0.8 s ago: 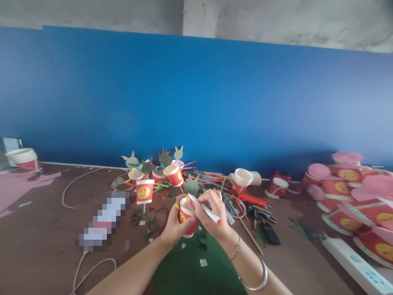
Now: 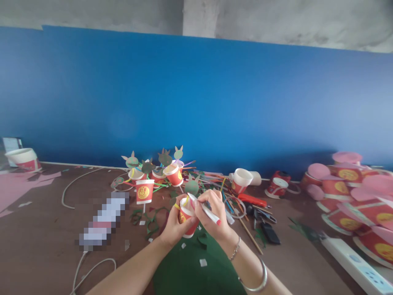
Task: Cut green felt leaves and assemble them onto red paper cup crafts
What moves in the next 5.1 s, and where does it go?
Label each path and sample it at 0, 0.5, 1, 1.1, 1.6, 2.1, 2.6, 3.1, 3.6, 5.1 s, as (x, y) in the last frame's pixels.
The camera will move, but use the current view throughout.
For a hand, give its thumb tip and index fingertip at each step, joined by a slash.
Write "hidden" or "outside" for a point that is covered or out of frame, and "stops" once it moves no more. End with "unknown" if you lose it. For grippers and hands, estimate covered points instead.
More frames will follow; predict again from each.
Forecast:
red paper cup with green bunny cutout: (188, 217) (188, 217) (188, 217) (188, 217) (188, 217) (187, 215) (179, 207) stops
white marker with red ends: (206, 210) (206, 210) (206, 210) (206, 210) (205, 210) (227, 188) (210, 198) (203, 214) (208, 204) (204, 191)
left hand: (194, 218)/(188, 197) (194, 218)/(188, 198) (194, 218)/(188, 198) (194, 218)/(188, 198) (195, 217)/(188, 197) (192, 212)/(186, 194) (184, 203)/(175, 189) (181, 202)/(169, 188) stops
right hand: (199, 203)/(201, 207) (198, 203)/(200, 207) (199, 203)/(200, 206) (198, 203)/(200, 206) (198, 203)/(199, 206) (224, 180)/(226, 191) (204, 193)/(208, 201) (198, 208)/(200, 213) (205, 196)/(207, 203) (203, 188)/(202, 194)

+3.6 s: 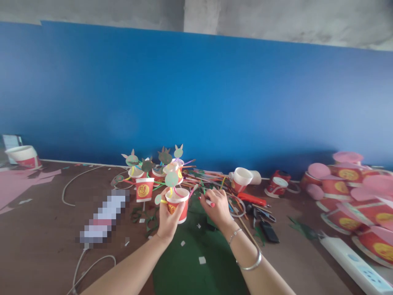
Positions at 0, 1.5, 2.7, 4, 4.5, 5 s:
red paper cup with green bunny cutout: (177, 205) (179, 206) (170, 184) (160, 195) stops
white marker with red ends: (208, 202) (204, 189) (196, 199) stops
left hand: (181, 201)/(171, 187) (183, 202)/(171, 186) (174, 209)/(177, 214) (196, 243)/(200, 239) (203, 234)/(203, 213) (214, 262)/(208, 214)
right hand: (204, 195)/(207, 202) (202, 187)/(202, 192) (172, 196)/(173, 185) (173, 203)/(175, 192) (215, 203)/(210, 202) (208, 215)/(204, 201)

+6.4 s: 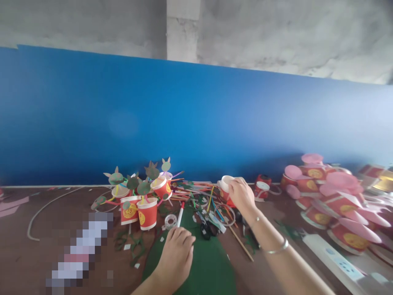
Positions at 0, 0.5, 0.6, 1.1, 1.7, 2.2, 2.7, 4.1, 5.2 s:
plain red paper cup: (227, 184) (225, 184) (225, 184) (206, 182) (178, 225) (183, 232) (186, 235) (179, 227) (176, 225)
left hand: (189, 246)/(198, 243) (189, 245)/(198, 243) (188, 244)/(199, 240) (186, 236)/(178, 213) (184, 231)/(168, 208) (184, 231)/(173, 210) (189, 234)/(187, 220) (181, 223)/(176, 209) (176, 218)/(173, 209)
right hand: (229, 187)/(226, 188) (230, 185)/(226, 183) (229, 180)/(225, 179) (211, 183)/(215, 189) (216, 201)/(213, 204) (211, 209)/(208, 213) (202, 218)/(202, 220) (210, 220)/(201, 205) (221, 222)/(205, 201)

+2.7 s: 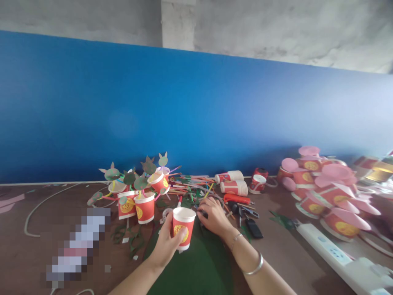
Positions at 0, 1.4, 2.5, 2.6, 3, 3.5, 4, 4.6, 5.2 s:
plain red paper cup: (183, 228) (176, 220) (174, 219) (174, 219) (181, 223) (182, 221) (171, 210) (172, 211) (176, 214)
black-handled scissors: (203, 214) (198, 222) (201, 221) (197, 215) (185, 220) hidden (188, 237) (183, 230) (188, 231)
left hand: (186, 226)/(184, 213) (178, 217)/(174, 203) (173, 211)/(170, 203) (174, 212)/(170, 203) (179, 218)/(178, 206) (189, 226)/(182, 208) (177, 213)/(169, 202) (178, 213)/(170, 204) (180, 217)/(167, 198)
right hand: (199, 211)/(199, 212) (208, 213)/(198, 199) (218, 214)/(202, 194) (216, 208)/(202, 188) (196, 204)/(195, 183) (189, 211)/(186, 193) (192, 216)/(185, 209) (197, 219)/(197, 227) (196, 223)/(198, 230)

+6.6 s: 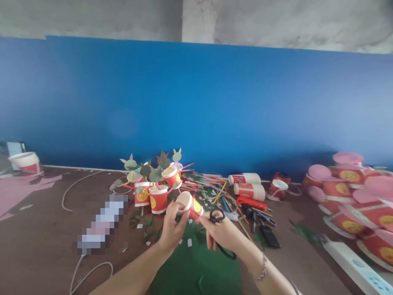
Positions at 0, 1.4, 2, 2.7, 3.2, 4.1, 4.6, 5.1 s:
black-handled scissors: (216, 223) (214, 228) (214, 226) (204, 236) (210, 225) (213, 227) (227, 216) (212, 219)
left hand: (187, 210)/(186, 213) (187, 211)/(187, 213) (186, 210)/(188, 214) (186, 211)/(187, 214) (186, 211)/(187, 214) (188, 211)/(189, 216) (183, 209)/(184, 209) (187, 213)/(183, 199)
right hand: (201, 218)/(196, 228) (202, 215)/(197, 229) (200, 217)/(197, 229) (199, 223)/(202, 232) (199, 220)/(199, 231) (199, 216)/(197, 220) (211, 198)/(209, 209) (196, 220)/(198, 208)

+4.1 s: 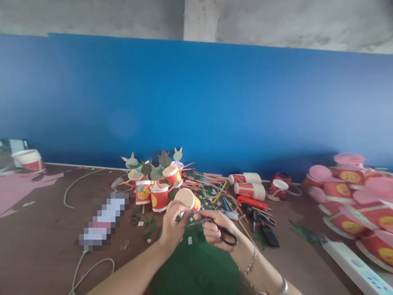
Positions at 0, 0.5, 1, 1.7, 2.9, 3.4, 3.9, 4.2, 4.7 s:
plain red paper cup: (187, 202) (187, 202) (193, 208) (184, 207) (190, 211) stops
black-handled scissors: (214, 225) (227, 215) (213, 218) (210, 221) stops
long wooden stick: (247, 234) (247, 234) (247, 234) hidden (247, 204) (237, 209) (225, 177) (227, 178) (221, 172)
thin white tape ring: (229, 203) (229, 203) (229, 203) (229, 203) (229, 203) hidden hidden hidden (228, 171)
left hand: (189, 210)/(190, 214) (184, 207)/(184, 208) (188, 211)/(184, 198) (191, 213)/(182, 196) (196, 217)/(187, 197) (197, 218)/(188, 197) (196, 219)/(188, 196) (192, 216)/(182, 196) (194, 216)/(184, 195)
right hand: (200, 215)/(197, 219) (212, 197)/(210, 207) (197, 218)/(199, 206) (220, 214)/(211, 204) (260, 213)/(256, 211) (238, 208)/(238, 215) (233, 186)/(230, 185) (234, 181)/(229, 181) (228, 178)/(227, 179)

